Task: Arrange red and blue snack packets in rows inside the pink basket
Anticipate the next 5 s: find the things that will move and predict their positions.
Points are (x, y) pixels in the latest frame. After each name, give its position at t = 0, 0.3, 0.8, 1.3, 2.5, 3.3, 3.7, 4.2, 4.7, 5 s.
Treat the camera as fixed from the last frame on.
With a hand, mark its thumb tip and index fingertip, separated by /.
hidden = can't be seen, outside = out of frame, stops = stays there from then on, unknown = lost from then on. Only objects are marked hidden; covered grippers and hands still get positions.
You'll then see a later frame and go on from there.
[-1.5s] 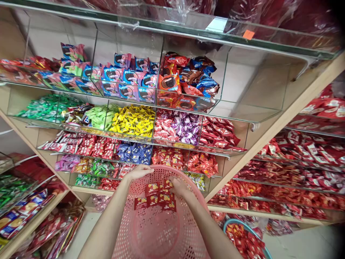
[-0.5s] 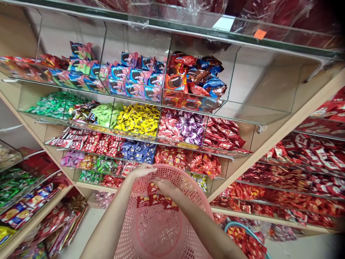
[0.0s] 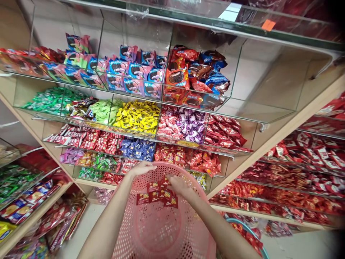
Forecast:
right hand: (169, 187)/(165, 177) (162, 188)/(159, 181) (154, 192)/(149, 183) (157, 189)/(155, 176) (165, 176)/(165, 173) (158, 191)/(154, 183) (154, 190)/(145, 180) (154, 191)/(145, 179) (154, 189)/(151, 176) (168, 190)/(167, 175)

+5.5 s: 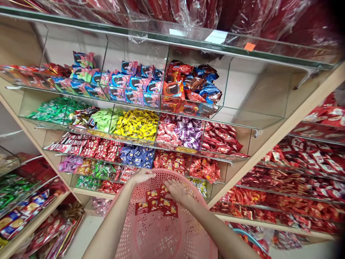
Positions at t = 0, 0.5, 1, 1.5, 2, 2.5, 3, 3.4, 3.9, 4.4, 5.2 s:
red snack packet: hidden hidden hidden (170, 163) (161, 178) (159, 176) (160, 177) (161, 179) (160, 193) (145, 198) (145, 200)
right hand: (167, 194)/(164, 184) (170, 165)/(169, 163) (170, 167)/(170, 166) (171, 162)/(171, 162) (164, 178)/(165, 175) (164, 182)/(164, 183) (165, 182)/(166, 187) (167, 179)/(168, 182) (155, 196)/(159, 199) (149, 193)/(152, 196) (159, 165)/(160, 165)

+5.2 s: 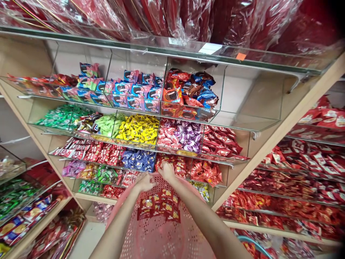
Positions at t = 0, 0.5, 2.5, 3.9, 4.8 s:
red snack packet: hidden hidden hidden (180, 167) (163, 199)
right hand: (160, 169)/(161, 168) (165, 164)/(164, 165) (217, 166)/(217, 166) (184, 162)/(184, 165) (161, 210)/(161, 197)

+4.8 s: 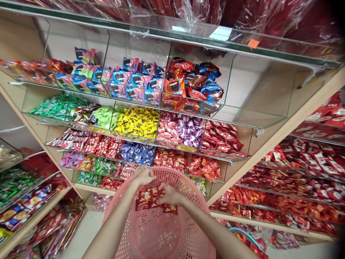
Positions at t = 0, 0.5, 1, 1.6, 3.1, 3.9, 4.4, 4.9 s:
red snack packet: hidden hidden hidden hidden hidden hidden (166, 171) (163, 180)
right hand: (158, 203)/(159, 191) (160, 205)/(156, 194) (156, 210)/(156, 200) (159, 211)/(155, 191) (166, 170)/(168, 169) (179, 161)/(176, 157) (168, 164)/(168, 165) (167, 175)/(169, 177)

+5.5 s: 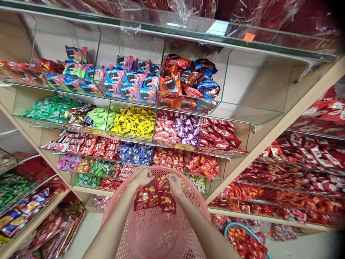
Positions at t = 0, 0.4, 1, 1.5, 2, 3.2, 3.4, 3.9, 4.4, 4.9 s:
red snack packet: (162, 182) (155, 186) (154, 190) (157, 184) (156, 190) (155, 196) stops
red snack packet: hidden hidden hidden hidden hidden hidden hidden hidden (174, 158) (161, 182)
right hand: (167, 174)/(167, 177) (156, 183)/(155, 183) (158, 197)/(151, 183) (156, 189)/(157, 179) (158, 184)/(157, 185) unknown

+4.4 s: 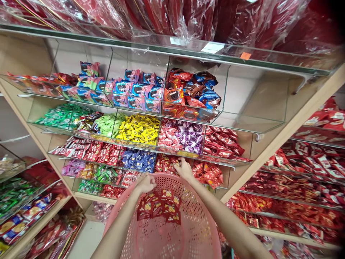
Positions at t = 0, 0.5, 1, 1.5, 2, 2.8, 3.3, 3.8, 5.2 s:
red snack packet: (177, 165) (164, 190) (152, 195) (149, 197) stops
red snack packet: hidden hidden hidden hidden hidden (172, 167) (171, 167) (173, 166) (164, 197)
right hand: (175, 165)/(178, 161) (167, 197)/(163, 188) (154, 198)/(150, 199) (151, 202)/(151, 201) (169, 174)/(168, 175) (170, 166)/(175, 166) (169, 168)/(174, 165) (170, 167)/(175, 163) (163, 202)/(165, 202)

